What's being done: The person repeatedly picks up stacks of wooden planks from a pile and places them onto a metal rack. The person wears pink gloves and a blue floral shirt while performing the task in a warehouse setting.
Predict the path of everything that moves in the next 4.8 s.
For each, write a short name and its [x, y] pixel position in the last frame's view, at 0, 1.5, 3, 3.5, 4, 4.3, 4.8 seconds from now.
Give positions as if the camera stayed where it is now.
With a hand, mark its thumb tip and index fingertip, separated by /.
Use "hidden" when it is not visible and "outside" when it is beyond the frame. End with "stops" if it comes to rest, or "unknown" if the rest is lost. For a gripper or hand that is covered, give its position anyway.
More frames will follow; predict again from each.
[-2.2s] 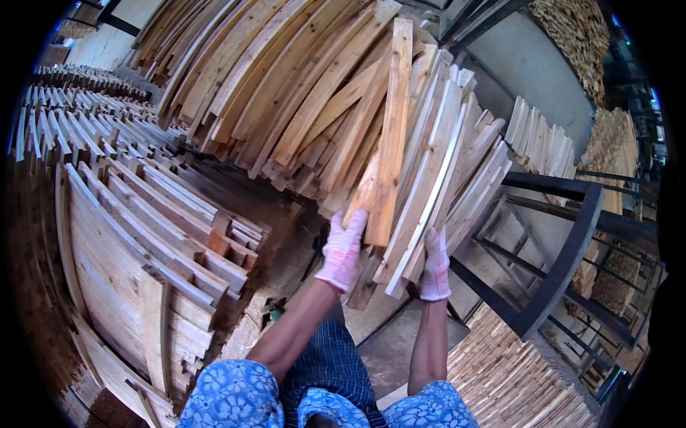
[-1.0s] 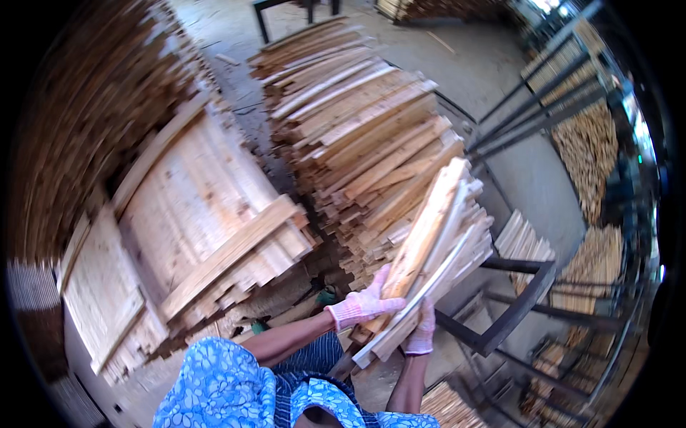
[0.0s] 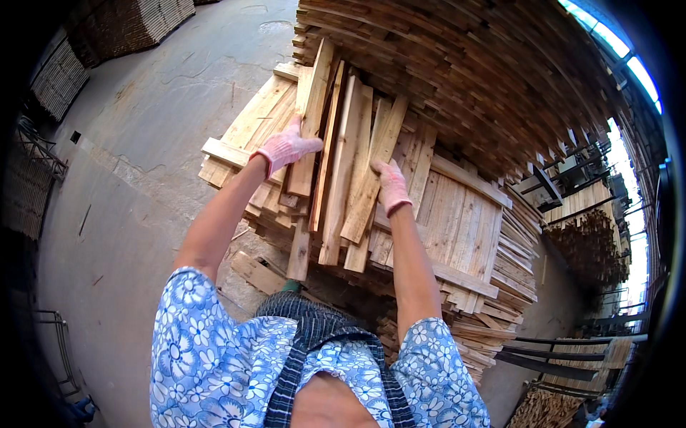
first bundle of wooden planks: [338, 155] [329, 145] [304, 145] [294, 146] [301, 145] [295, 143] [293, 154]
single wooden plank: [375, 169] [437, 220] hidden hidden hidden hidden hidden
single wooden plank: hidden hidden [360, 178] [451, 236] hidden hidden hidden
left hand: [322, 147]/[293, 118] [394, 195]/[376, 155] [293, 152]/[277, 115] [298, 157]/[291, 135] [293, 146]/[292, 125] [296, 155]/[297, 132] [285, 133]/[271, 117]
right hand: [370, 161]/[374, 157] [437, 211]/[447, 204] [352, 157]/[370, 140] [451, 228]/[459, 215] [367, 160]/[381, 141] [319, 136]/[344, 114] [309, 164]/[331, 132]

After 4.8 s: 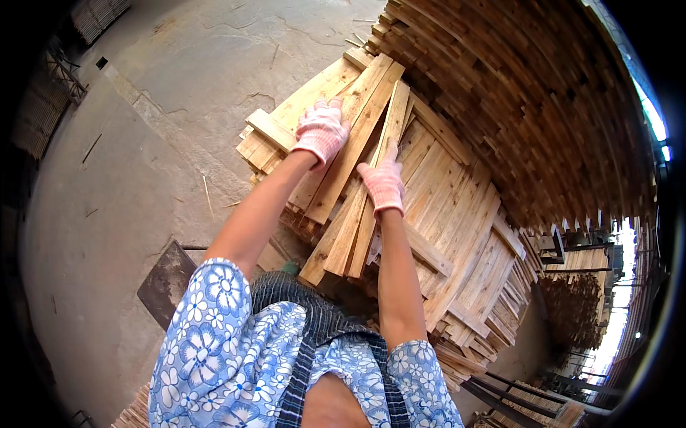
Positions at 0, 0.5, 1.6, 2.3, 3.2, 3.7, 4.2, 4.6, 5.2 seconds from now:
first bundle of wooden planks: [354, 155] [362, 145] [481, 274] [474, 273] [435, 245] [476, 272] stops
left hand: [348, 127]/[336, 103] [348, 127]/[332, 110] [467, 269]/[455, 245] [415, 329]/[439, 324] [500, 216]/[509, 205] [489, 329]/[496, 328] [390, 379]/[402, 363] [392, 387]/[400, 367] [392, 389]/[399, 373]
right hand: [364, 168]/[394, 141] [387, 137]/[420, 121] [478, 270]/[499, 266] [483, 274]/[497, 263] [446, 330]/[432, 331] [415, 373]/[415, 372] [393, 395]/[377, 404] stops

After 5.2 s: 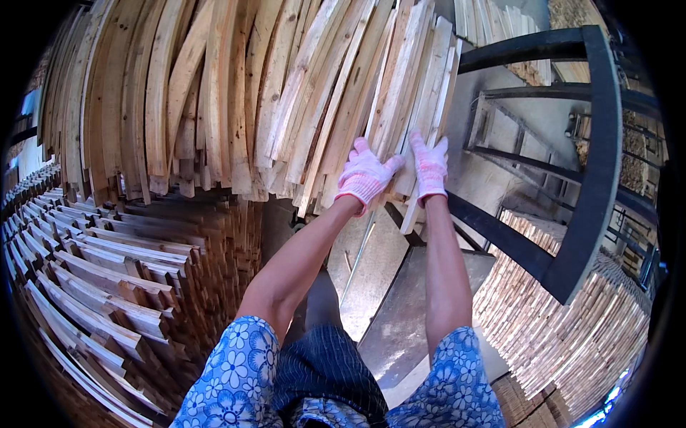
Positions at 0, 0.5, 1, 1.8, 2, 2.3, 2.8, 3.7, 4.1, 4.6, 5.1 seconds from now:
second bundle of wooden planks: [409, 112] [393, 170] [388, 183] [372, 224] [351, 257] [330, 275] [99, 325] outside outside outside [121, 399]
pair of pale wooden planks: hidden hidden hidden hidden hidden hidden hidden outside outside [120, 355] [148, 406]
left hand: [399, 162]/[357, 142] [358, 242]/[326, 218] [355, 215]/[332, 197] [350, 290]/[319, 250] [326, 334]/[299, 291] [307, 341]/[281, 300] outside/[173, 407] outside outside outside outside/[127, 419]
right hand: [411, 133]/[446, 139] [411, 215]/[402, 208] [414, 206]/[394, 201] [405, 262]/[384, 248] [388, 297]/[365, 283] [376, 304]/[347, 289] [385, 397]/[329, 321] outside/[104, 400] unknown

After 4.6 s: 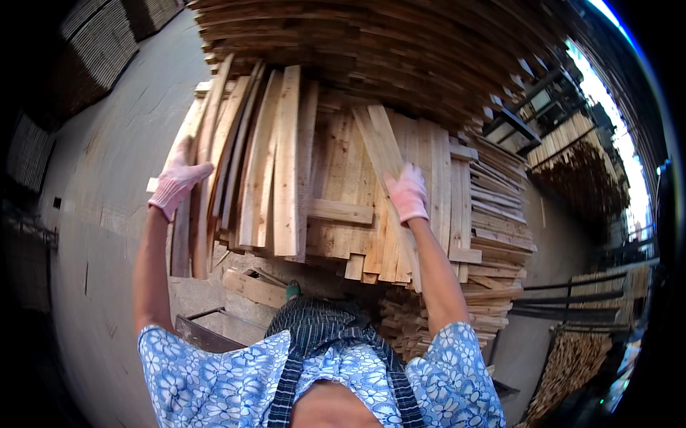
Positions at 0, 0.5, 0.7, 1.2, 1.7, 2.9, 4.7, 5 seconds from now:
second bundle of wooden planks: [247, 160] [251, 156] [249, 157] [256, 168] [252, 168] [255, 158] [236, 152] [245, 156]
pair of pale wooden planks: [393, 187] [425, 202] [458, 214] [439, 183] hidden hidden hidden hidden
single wooden plank: hidden hidden hidden [295, 164] [322, 160] [446, 204] hidden hidden
single wooden plank: hidden hidden hidden hidden hidden [361, 191] [386, 189] [386, 189]
single wooden plank: hidden hidden hidden hidden hidden hidden [452, 206] [462, 191]
left hand: [207, 165]/[188, 138] [203, 174]/[192, 151] [209, 162]/[199, 146] [234, 162]/[212, 154] [223, 159]/[209, 152] [374, 181]/[362, 158] [246, 162]/[244, 133] [268, 168]/[263, 136]
right hand: [383, 175]/[401, 166] [416, 181]/[429, 158] [450, 193]/[458, 178] [426, 162]/[433, 146] [302, 138]/[317, 103] [434, 182]/[447, 164] [447, 199]/[457, 196] [444, 191]/[464, 173]

